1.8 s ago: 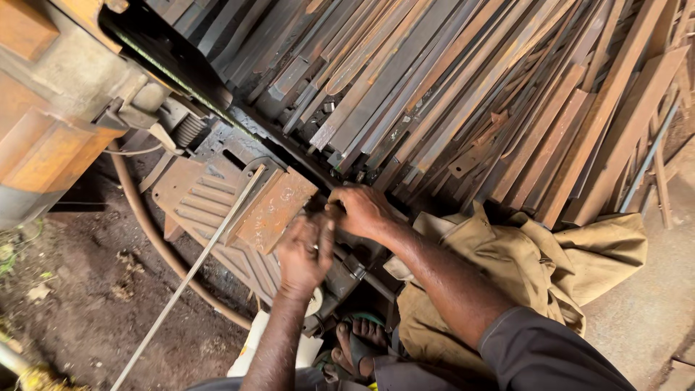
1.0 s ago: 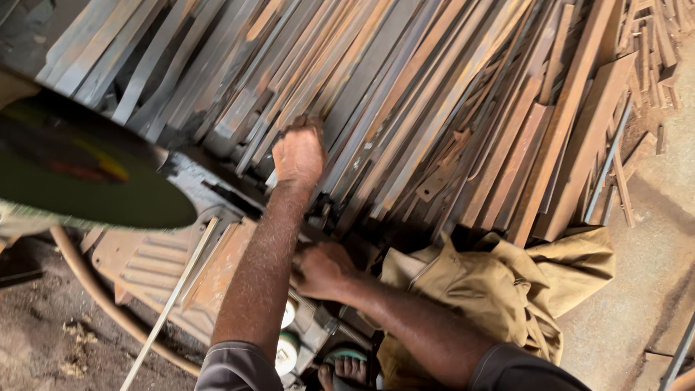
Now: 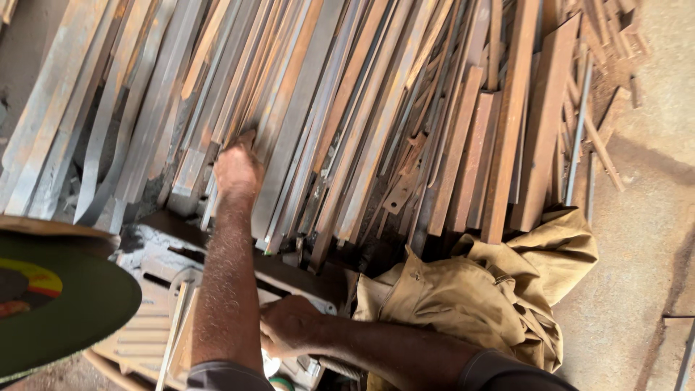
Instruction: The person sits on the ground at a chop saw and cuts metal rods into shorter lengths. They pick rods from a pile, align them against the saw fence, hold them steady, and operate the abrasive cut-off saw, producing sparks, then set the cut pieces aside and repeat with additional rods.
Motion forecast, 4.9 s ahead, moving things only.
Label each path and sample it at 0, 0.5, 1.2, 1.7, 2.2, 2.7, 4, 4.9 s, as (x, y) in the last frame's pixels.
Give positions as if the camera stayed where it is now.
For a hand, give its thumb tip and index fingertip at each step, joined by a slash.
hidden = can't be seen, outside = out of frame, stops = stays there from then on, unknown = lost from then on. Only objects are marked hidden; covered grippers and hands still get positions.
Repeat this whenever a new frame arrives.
short grey metal rod: (172, 335) (172, 335) (172, 335) (172, 335) (172, 335) (172, 335) (166, 384) (175, 368)
rusty metal rod: (263, 76) (266, 69) (333, 74) (229, 275) (189, 363) (175, 388) outside outside
left hand: (252, 147)/(253, 128) (260, 150)/(255, 144) (321, 155)/(313, 168) outside outside (181, 387)/(180, 387) outside outside
right hand: (260, 336)/(260, 328) (260, 338)/(258, 330) (258, 297)/(259, 285) (273, 273)/(275, 264) (267, 323)/(258, 293) (268, 307)/(262, 274) (262, 333)/(259, 300) (257, 342)/(256, 306)

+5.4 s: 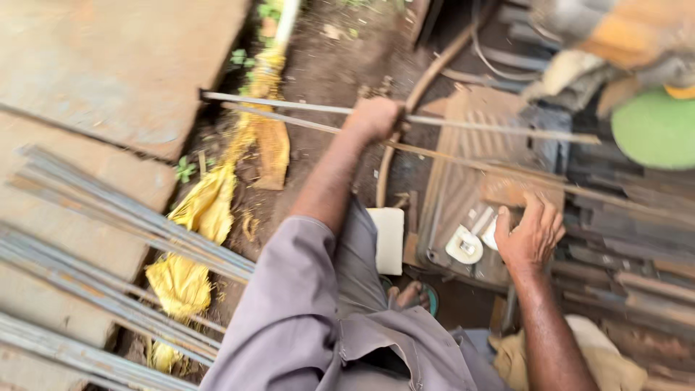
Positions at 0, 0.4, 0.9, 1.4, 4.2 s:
short grey metal rod: (402, 117) (394, 133) (406, 131) (410, 136) (345, 134)
rusty metal rod: (413, 149) (396, 141) (400, 140) (405, 141) (360, 142)
left hand: (403, 128)/(402, 116) (402, 146)/(402, 144) (389, 129)/(397, 125) (398, 135)/(401, 134) (411, 147)/(390, 143)
right hand: (503, 212)/(529, 191) (453, 161)/(458, 152) (457, 146)/(462, 141) (461, 152)/(463, 142) unknown

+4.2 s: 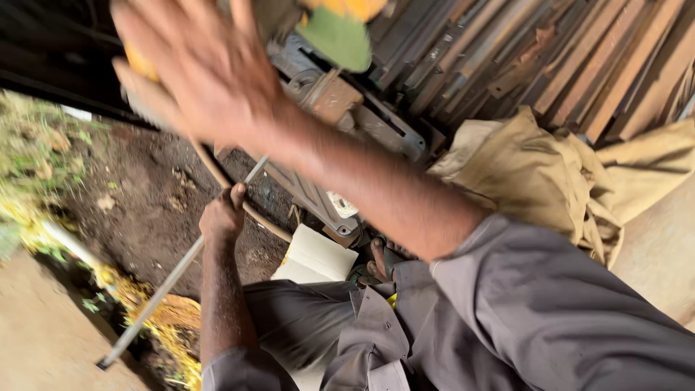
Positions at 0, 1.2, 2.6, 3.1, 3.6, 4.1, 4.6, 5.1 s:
chop saw head with orange guard: (293, 22) (253, 42) (265, 38) (272, 41) outside outside outside outside
short grey metal rod: (217, 223) (205, 228) (212, 222) (212, 218) (237, 191) (240, 178) stops
rusty metal rod: (219, 225) (207, 232) (214, 225) (213, 221) (238, 194) (239, 182) stops
left hand: (240, 185)/(236, 195) (230, 208)/(219, 211) (228, 192)/(221, 207) (233, 192)/(227, 202) (246, 172)/(242, 177) (244, 162)/(244, 177) (245, 162)/(246, 172) (246, 160)/(244, 170)

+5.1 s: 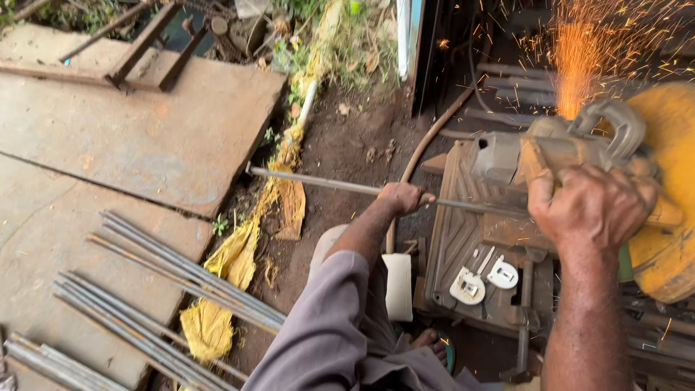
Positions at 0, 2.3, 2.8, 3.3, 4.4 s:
chop saw head with orange guard: (624, 174) (531, 104) stops
short grey metal rod: (410, 197) (414, 220) (414, 220) (377, 224) (404, 229)
rusty metal rod: (410, 199) (368, 178) (407, 174) (363, 174) (363, 174)
left hand: (434, 199)/(419, 200) (373, 175)/(372, 172) (396, 171)/(395, 174) (388, 232)/(388, 224) (576, 257)/(578, 245)

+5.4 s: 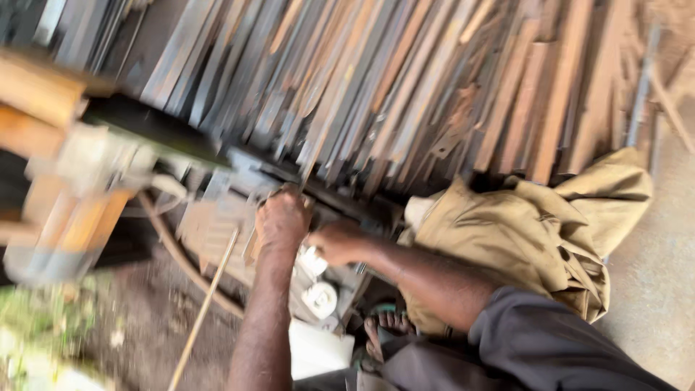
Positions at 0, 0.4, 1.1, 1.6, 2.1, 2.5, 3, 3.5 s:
short grey metal rod: (264, 305) (264, 305) (264, 305) (264, 305) (251, 322) (227, 358) (209, 347) (212, 347)
long grey and rusty metal rod: (320, 136) (291, 205) (259, 255) (243, 287) (234, 297) (234, 297) (235, 288) (238, 287)
left hand: (301, 199)/(296, 197) (208, 389)/(211, 383) (224, 358)/(214, 366) (217, 375)/(202, 371) (232, 376)/(228, 369) outside outside outside
right hand: (316, 255)/(311, 248) (322, 254)/(327, 246) (325, 248)/(326, 240) (298, 275)/(292, 269) (280, 271)/(262, 270) (257, 275)/(249, 270) (242, 280)/(236, 274) (244, 278)/(237, 272)

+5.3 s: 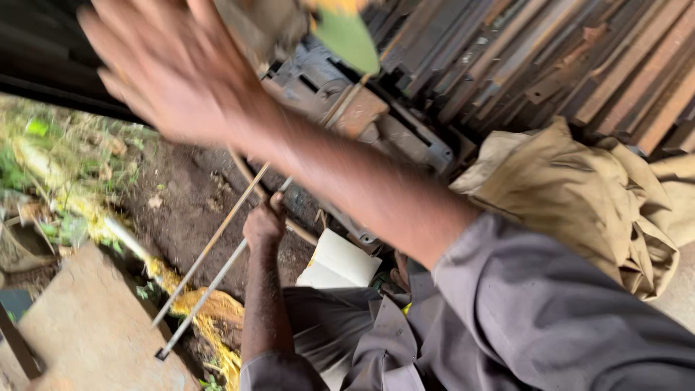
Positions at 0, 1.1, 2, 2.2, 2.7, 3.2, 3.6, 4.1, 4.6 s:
chop saw head with orange guard: (293, 22) (312, 26) (315, 21) (314, 22) (315, 23) (325, 32) (326, 37) (331, 45) (332, 47)
long grey and rusty metal rod: (288, 185) (308, 143) (305, 143) (306, 144) (307, 141) stops
left hand: (279, 193)/(271, 195) (269, 201)/(262, 211) (270, 203)/(259, 207) (270, 202)/(259, 206) (270, 200)/(261, 207) (270, 199)/(264, 213) (270, 203)/(259, 213) (278, 206)/(262, 205) (278, 203)/(262, 202)
right hand: (115, 82)/(131, 38) (230, 147)/(247, 140) (209, 146)/(243, 134) (210, 144)/(243, 134) (210, 146)/(246, 137) (225, 145)/(266, 150) (230, 155)/(264, 143) (235, 161)/(268, 157) (231, 161)/(269, 150)

